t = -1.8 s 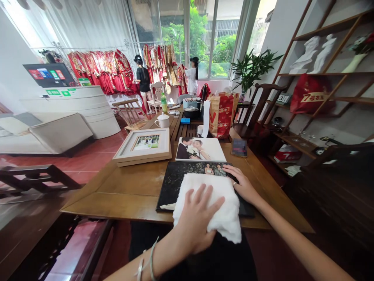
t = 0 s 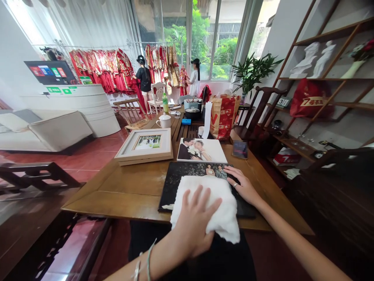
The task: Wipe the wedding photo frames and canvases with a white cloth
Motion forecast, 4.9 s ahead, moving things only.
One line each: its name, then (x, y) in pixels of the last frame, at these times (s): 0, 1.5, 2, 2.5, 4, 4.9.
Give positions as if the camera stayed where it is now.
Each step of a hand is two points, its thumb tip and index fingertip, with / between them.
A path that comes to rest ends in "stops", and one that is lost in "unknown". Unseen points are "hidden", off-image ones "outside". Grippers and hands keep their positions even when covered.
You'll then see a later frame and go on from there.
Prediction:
white cloth: (206, 206) (140, 177) (135, 181) stops
dark wedding photo canvas with white back and stand: (206, 188) (206, 188) (206, 188) (209, 189) (269, 144) (209, 185)
left hand: (216, 233)/(222, 201) (135, 193)/(150, 176) (170, 200)/(165, 187) (174, 192)/(171, 186) (197, 177)/(191, 171) (184, 183)/(176, 173)
right hand: (228, 178)/(223, 171) (229, 177)/(222, 170) (228, 178)/(223, 171) (231, 176)/(228, 166) (259, 174)/(278, 160) (243, 191)/(243, 182)

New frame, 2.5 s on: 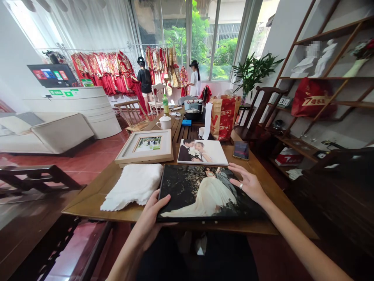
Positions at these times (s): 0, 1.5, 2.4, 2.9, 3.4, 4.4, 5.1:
white cloth: (134, 185) (134, 185) (134, 185) (134, 185) (134, 185) (159, 170) (173, 203)
dark wedding photo canvas with white back and stand: (209, 191) (269, 147) (209, 188) (206, 189) stops
left hand: (173, 195)/(171, 188) (196, 179)/(191, 173) (183, 186)/(175, 176) (186, 188)/(176, 179) (185, 188)/(174, 182) (152, 184)/(158, 175) (170, 220)/(189, 189)
right hand: (232, 178)/(228, 168) (260, 177)/(278, 162) (244, 193)/(244, 184) (237, 198)/(241, 188) (236, 199)/(241, 190) (226, 179)/(224, 171) (224, 182)/(223, 168)

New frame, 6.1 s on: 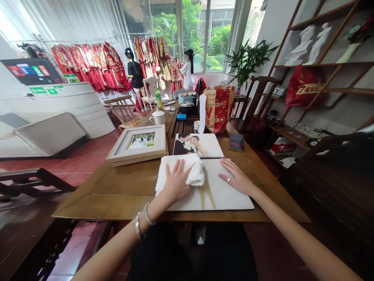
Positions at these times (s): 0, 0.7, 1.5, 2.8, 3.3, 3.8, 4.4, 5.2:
white cloth: (180, 173) (181, 181) (207, 177) (225, 226) (211, 193) (214, 180) (228, 222) (214, 209)
left hand: (185, 188)/(194, 168) (184, 196)/(193, 176) (221, 194)/(219, 169) (244, 256)/(242, 210) (226, 211)/(224, 181) (230, 195)/(223, 170) (245, 246)/(241, 207) (228, 231)/(230, 197)
right hand: (219, 175)/(218, 161) (220, 173)/(219, 161) (227, 171)/(219, 163) (224, 170)/(220, 163) (226, 172)/(220, 163) (226, 171)/(221, 163) stops

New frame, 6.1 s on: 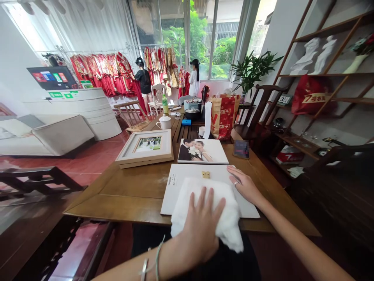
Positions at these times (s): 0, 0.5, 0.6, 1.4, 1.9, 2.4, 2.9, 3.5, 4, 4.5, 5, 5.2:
white cloth: (207, 209) (193, 192) (194, 208) (179, 188) (175, 177) (174, 207) (180, 173) (182, 205) (184, 185) (187, 176) (207, 220) (205, 193)
left hand: (219, 236)/(224, 199) (205, 210)/(208, 180) (203, 230)/(210, 193) (184, 206)/(194, 179) (180, 190)/(187, 172) (170, 230)/(191, 195) (185, 185)/(190, 168) (181, 228)/(198, 196) (190, 202)/(198, 178) (195, 190)/(199, 173) (220, 250)/(225, 206) (218, 214)/(220, 184)

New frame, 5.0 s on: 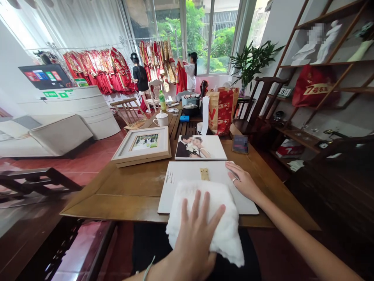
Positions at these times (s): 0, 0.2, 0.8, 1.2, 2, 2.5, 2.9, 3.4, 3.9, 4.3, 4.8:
white cloth: (205, 218) (203, 191) (221, 217) (216, 179) (212, 178) (213, 197) (209, 201) (205, 180) (186, 173) (176, 174) (181, 199)
left hand: (218, 247)/(223, 203) (216, 211)/(218, 181) (239, 243)/(236, 201) (233, 199)/(227, 171) (228, 195)/(223, 169) (229, 217)/(225, 185) (224, 226)/(225, 191) (214, 199)/(217, 176) (192, 187)/(196, 169) (183, 186)/(187, 165) (188, 219)/(198, 185)

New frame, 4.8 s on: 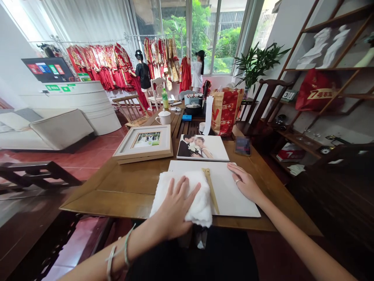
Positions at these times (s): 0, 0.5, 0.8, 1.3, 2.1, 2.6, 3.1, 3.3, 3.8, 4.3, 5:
white cloth: (182, 198) (180, 177) (179, 211) (182, 176) (180, 182) (179, 205) (183, 170) (182, 175) (182, 182) (188, 198) (204, 181)
left hand: (189, 219)/(199, 185) (189, 192)/(195, 172) (179, 236)/(199, 198) (186, 189)/(196, 170) (178, 196)/(196, 180) (175, 227)/(200, 197) (191, 183)/(196, 168) (190, 190)/(196, 174) (185, 198)/(196, 182) (194, 217)/(204, 201) (216, 200)/(221, 178)

